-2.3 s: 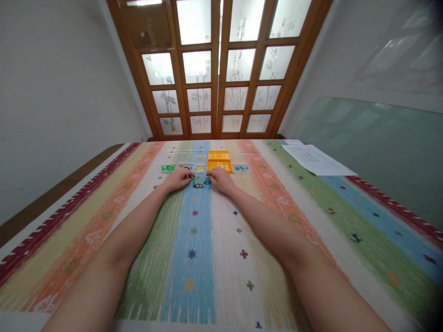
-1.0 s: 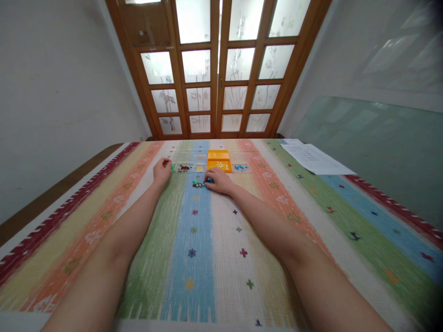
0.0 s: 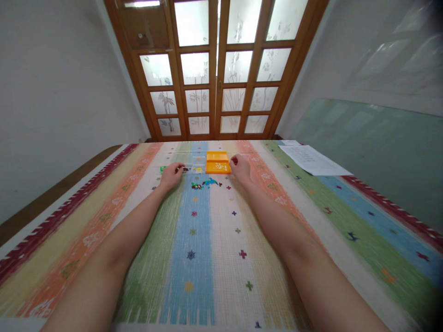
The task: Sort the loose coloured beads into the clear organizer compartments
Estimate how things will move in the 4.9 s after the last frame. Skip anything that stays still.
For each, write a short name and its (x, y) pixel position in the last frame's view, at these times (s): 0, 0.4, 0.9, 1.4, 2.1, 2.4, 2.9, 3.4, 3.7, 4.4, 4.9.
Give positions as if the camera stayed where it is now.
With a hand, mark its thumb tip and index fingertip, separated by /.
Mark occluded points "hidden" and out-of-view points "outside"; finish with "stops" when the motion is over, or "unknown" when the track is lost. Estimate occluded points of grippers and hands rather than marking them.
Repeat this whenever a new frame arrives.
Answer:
left hand: (182, 169)/(185, 167) (200, 185)/(205, 185) (201, 190)/(207, 190) (195, 188)/(206, 190) (197, 188)/(206, 189) (196, 187)/(205, 187) (197, 188)/(206, 188) (195, 184)/(201, 183) (187, 174)/(192, 172) (197, 179)/(201, 177) (200, 183)/(205, 182)
right hand: (233, 162)/(231, 162) (236, 163)/(234, 164) (230, 165)/(228, 166) (228, 166)/(226, 167) (227, 166)/(225, 167) (227, 167)/(224, 168) (226, 167)/(224, 168) (226, 167)/(224, 168) (225, 167)/(223, 169) (223, 174)/(223, 176) (223, 186)/(219, 183)

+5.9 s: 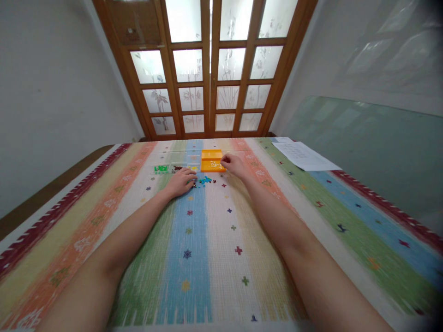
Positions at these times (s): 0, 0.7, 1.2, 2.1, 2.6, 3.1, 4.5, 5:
left hand: (194, 181)/(199, 181) (191, 179)/(196, 180) (191, 181)/(195, 181) (186, 181)/(192, 181) (189, 183)/(192, 183) (186, 179)/(188, 179) (188, 180)/(189, 180) (191, 189)/(192, 188)
right hand: (223, 163)/(222, 164) (234, 162)/(231, 161) (203, 178)/(200, 178) (197, 187)/(194, 187) (201, 186)/(197, 186) (198, 189)/(196, 187) (218, 165)/(214, 163) (203, 177)/(201, 178)

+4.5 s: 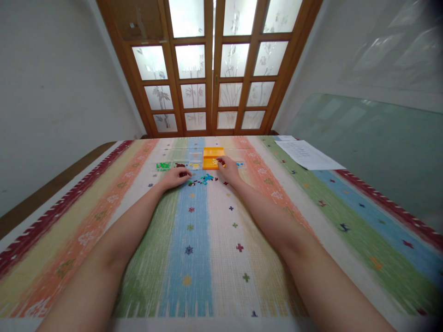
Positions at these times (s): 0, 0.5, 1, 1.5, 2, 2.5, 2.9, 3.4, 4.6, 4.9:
left hand: (189, 177)/(190, 177) (192, 187)/(193, 186) (193, 186)/(194, 185) (193, 179)/(193, 179) (194, 182)/(194, 182) (193, 180)/(192, 181) (190, 173)/(189, 174) (192, 173)/(192, 173) (189, 176)/(191, 176) (189, 181)/(192, 180)
right hand: (220, 163)/(216, 160) (204, 175)/(202, 176) (205, 175)/(203, 176) (205, 175)/(202, 176) (205, 175)/(202, 176) (205, 175)/(202, 177) (205, 176)/(202, 177) (205, 175)/(202, 177) (216, 164)/(215, 166) (222, 162)/(222, 164)

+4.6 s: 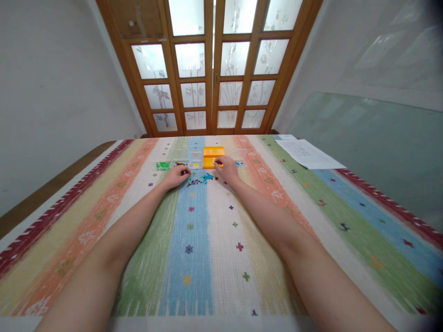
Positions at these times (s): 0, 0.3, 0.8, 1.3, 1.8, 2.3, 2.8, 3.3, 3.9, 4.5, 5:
green bead: hidden (191, 178) (189, 174) (168, 160) hidden hidden hidden hidden hidden hidden hidden
brown bead: hidden hidden hidden hidden (189, 185) (190, 185) (185, 167) hidden hidden hidden hidden
green bead: hidden hidden hidden hidden hidden hidden hidden hidden (189, 183) (164, 160) (163, 161)
left hand: (189, 175)/(191, 175) (189, 180)/(192, 180) (189, 176)/(189, 175) (169, 161)/(169, 160) (187, 180)/(188, 179) (189, 188)/(191, 186) (186, 171)/(186, 170) (182, 165)/(182, 159) (188, 186)/(189, 185) (165, 161)/(165, 162) (165, 162)/(166, 160)
right hand: (216, 163)/(215, 165) (223, 161)/(222, 163) (214, 166)/(214, 169) (210, 169)/(211, 172) (209, 170)/(210, 173) (208, 171)/(210, 173) (208, 171)/(210, 174) (208, 171)/(209, 173) (208, 171)/(209, 173) (213, 168)/(212, 170) (213, 173)/(206, 173)

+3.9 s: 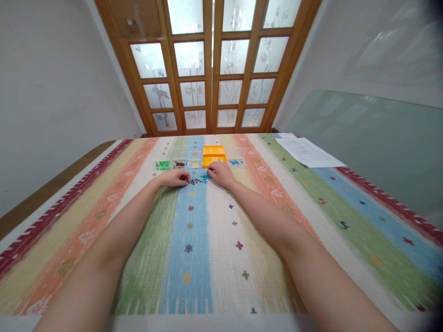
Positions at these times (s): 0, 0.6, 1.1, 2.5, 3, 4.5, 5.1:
green bead: (189, 183) (164, 160) (163, 161) hidden hidden hidden hidden
brown bead: hidden hidden hidden (196, 180) (194, 179) (178, 163) hidden
left hand: (188, 185)/(189, 184) (165, 160)/(164, 161) (164, 162)/(165, 160) (196, 180)/(196, 181) (195, 179)/(195, 180) (178, 165)/(178, 164) (180, 163)/(180, 158)
right hand: (208, 170)/(209, 172) (212, 168)/(212, 169) (212, 173)/(206, 173) (237, 157)/(236, 158) (223, 168)/(222, 170) (214, 174)/(214, 175) (213, 173)/(214, 175)

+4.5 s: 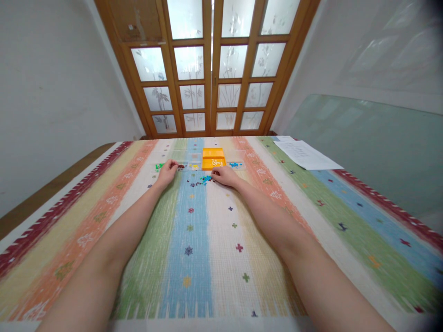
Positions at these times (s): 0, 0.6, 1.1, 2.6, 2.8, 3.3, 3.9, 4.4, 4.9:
left hand: (178, 167)/(178, 166) (180, 166)/(180, 160) (188, 180)/(190, 178) (198, 180)/(202, 181) (197, 180)/(202, 180) (197, 180)/(202, 181) (154, 159)/(159, 157) (164, 160)/(169, 160) (187, 174)/(188, 175)
right hand: (213, 176)/(214, 177) (213, 175)/(214, 177) (213, 174)/(214, 176) (212, 174)/(213, 176) (211, 174)/(211, 176) (208, 177)/(206, 179) (207, 177)/(205, 181) (206, 177)/(203, 181) (209, 172)/(206, 174)

